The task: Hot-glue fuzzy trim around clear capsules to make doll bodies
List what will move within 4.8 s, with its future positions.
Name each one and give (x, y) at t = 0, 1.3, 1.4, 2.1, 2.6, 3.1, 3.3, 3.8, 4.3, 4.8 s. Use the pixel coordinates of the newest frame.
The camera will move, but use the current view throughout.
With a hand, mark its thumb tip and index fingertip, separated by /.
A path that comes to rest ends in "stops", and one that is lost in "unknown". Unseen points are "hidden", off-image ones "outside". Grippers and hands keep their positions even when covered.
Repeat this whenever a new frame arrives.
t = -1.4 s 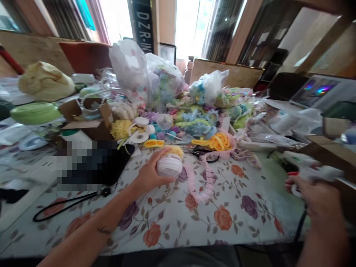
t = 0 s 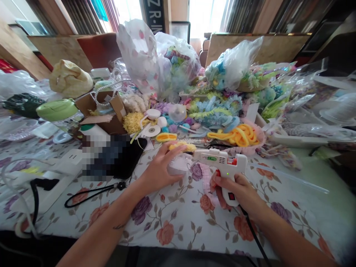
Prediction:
white hot glue gun: (225, 166) (229, 166) (230, 166) (234, 165) (232, 169) (232, 167) (232, 168) stops
left hand: (184, 174)/(185, 146) (186, 177)/(185, 146) (186, 176)/(184, 146) (183, 177)/(179, 142) (185, 179)/(185, 147) (184, 179)/(186, 148) (184, 180)/(185, 148) (182, 179)/(181, 143) stops
right hand: (213, 176)/(214, 190) (216, 179)/(220, 190) (216, 179)/(220, 190) (216, 174)/(213, 180) (215, 178)/(219, 190) (217, 177)/(221, 191) (217, 178)/(221, 192) (219, 178)/(224, 191) (218, 175)/(215, 183) (218, 177)/(222, 188)

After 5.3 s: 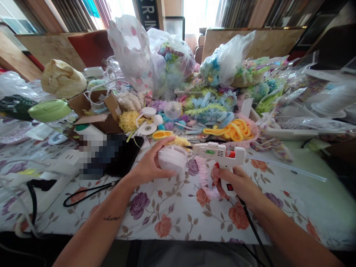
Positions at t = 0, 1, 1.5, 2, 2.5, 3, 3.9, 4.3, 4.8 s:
clear capsule with yellow fuzzy trim: (174, 155) (163, 140) (168, 144) (168, 147) (162, 143) (167, 150) (176, 172) stops
white hot glue gun: (225, 159) (291, 153) (341, 164) (335, 169) stops
pink ruffled ribbon trim: (207, 189) (207, 189) (207, 189) (207, 189) (215, 188) (205, 183) (201, 187) (200, 189) (198, 190)
left hand: (177, 173)/(173, 138) (170, 150)/(154, 124) (174, 158)/(160, 129) (176, 159)/(164, 129) (171, 156)/(158, 127) (175, 164)/(168, 133) (177, 193)/(184, 152) stops
right hand: (213, 171)/(218, 181) (254, 164)/(246, 164) (315, 166)/(315, 170) (303, 180)/(309, 187) (197, 157)/(203, 161) (204, 144)/(207, 147) (193, 160)/(189, 156) (191, 161)/(189, 164) (187, 158)/(187, 163)

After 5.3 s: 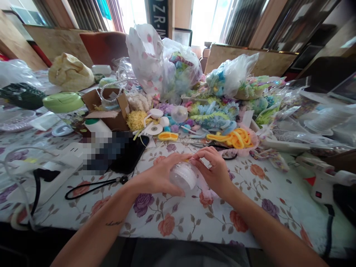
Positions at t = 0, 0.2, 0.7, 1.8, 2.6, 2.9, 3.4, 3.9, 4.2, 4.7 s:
pink ruffled ribbon trim: (207, 189) (207, 189) (208, 193) (209, 186) (210, 187) (209, 188) (210, 188) (210, 187) (211, 184) (212, 184)
left hand: (186, 194)/(192, 155) (185, 194)/(192, 155) (185, 196)/(193, 154) (185, 192)/(190, 150) (186, 194)/(192, 151) (185, 196)/(192, 153) (187, 194)/(190, 155) (187, 192)/(192, 160) (189, 185)/(189, 155) (187, 187)/(190, 156)
right hand: (194, 159)/(194, 163) (193, 159)/(193, 162) (194, 161)/(196, 164) (198, 159)/(202, 161) (199, 159)/(200, 160) (195, 161)/(201, 164) (195, 161)/(202, 163) (199, 158)/(203, 161) (200, 161)/(207, 165) (201, 160)/(203, 165)

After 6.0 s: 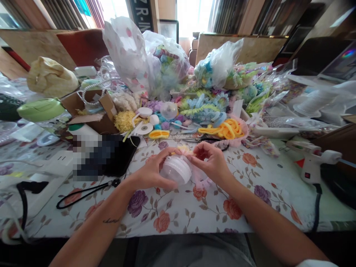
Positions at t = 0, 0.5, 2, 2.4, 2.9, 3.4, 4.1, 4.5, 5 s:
clear capsule with yellow fuzzy trim: (177, 167) (177, 166) (174, 159) (175, 160) (176, 163) (177, 162) (178, 163) stops
left hand: (179, 185)/(181, 155) (178, 186)/(180, 153) (175, 177)/(174, 147) (175, 179)/(174, 147) (176, 183)/(177, 150) (176, 182)/(177, 149) (179, 183)/(179, 151) (182, 185)/(182, 154) (182, 184)/(181, 153)

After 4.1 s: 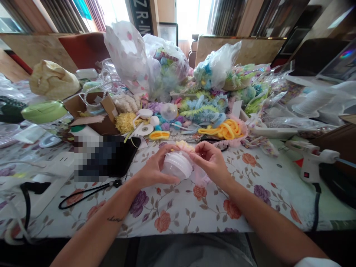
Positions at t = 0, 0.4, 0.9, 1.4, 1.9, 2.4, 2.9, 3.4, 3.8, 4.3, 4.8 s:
clear capsule with yellow fuzzy trim: (179, 163) (180, 166) (180, 164) (179, 158) (175, 154) (176, 150) (189, 153) (200, 157) (195, 160) (188, 151) (195, 153)
pink ruffled ribbon trim: (199, 175) (200, 175) (200, 174) (199, 171) (192, 150) (191, 146) (202, 141) (211, 152) (204, 156) (195, 154) (190, 166)
left hand: (179, 182)/(179, 151) (182, 185)/(182, 155) (183, 184)/(181, 153) (183, 178)/(175, 147) (179, 168)/(170, 143) (175, 158)/(165, 140) unknown
right hand: (191, 152)/(197, 156) (189, 154)/(196, 158) (189, 154)/(196, 154) (194, 151)/(195, 146) (190, 153)/(191, 144) (180, 169)/(191, 136) (193, 171)/(200, 127) (202, 176)/(210, 129) (198, 177)/(203, 135) (205, 161)/(202, 159) (197, 183)/(192, 168)

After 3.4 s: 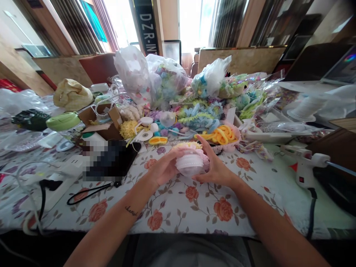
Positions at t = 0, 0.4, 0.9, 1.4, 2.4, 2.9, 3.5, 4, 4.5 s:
clear capsule with yellow fuzzy trim: (190, 160) (185, 163) (180, 154) (184, 155) (191, 172) (189, 173) (188, 174) stops
pink ruffled ribbon trim: (200, 155) (194, 159) (185, 157) (178, 167) (184, 190) (185, 190) (189, 192) (193, 192) (193, 192)
left hand: (186, 153)/(191, 150) (181, 154)/(182, 154) (178, 148)/(181, 150) (169, 147)/(184, 154) (187, 171)/(194, 166) (187, 175)/(186, 146) (188, 187)/(188, 147) (190, 191)/(191, 158) (189, 193)/(188, 164)
right hand: (192, 177)/(199, 135) (188, 179)/(193, 140) (193, 163)/(190, 161) (184, 182)/(179, 169) (189, 164)/(190, 156) (190, 158)/(189, 163) (185, 156)/(183, 161) (186, 157)/(183, 160) (188, 158)/(186, 161)

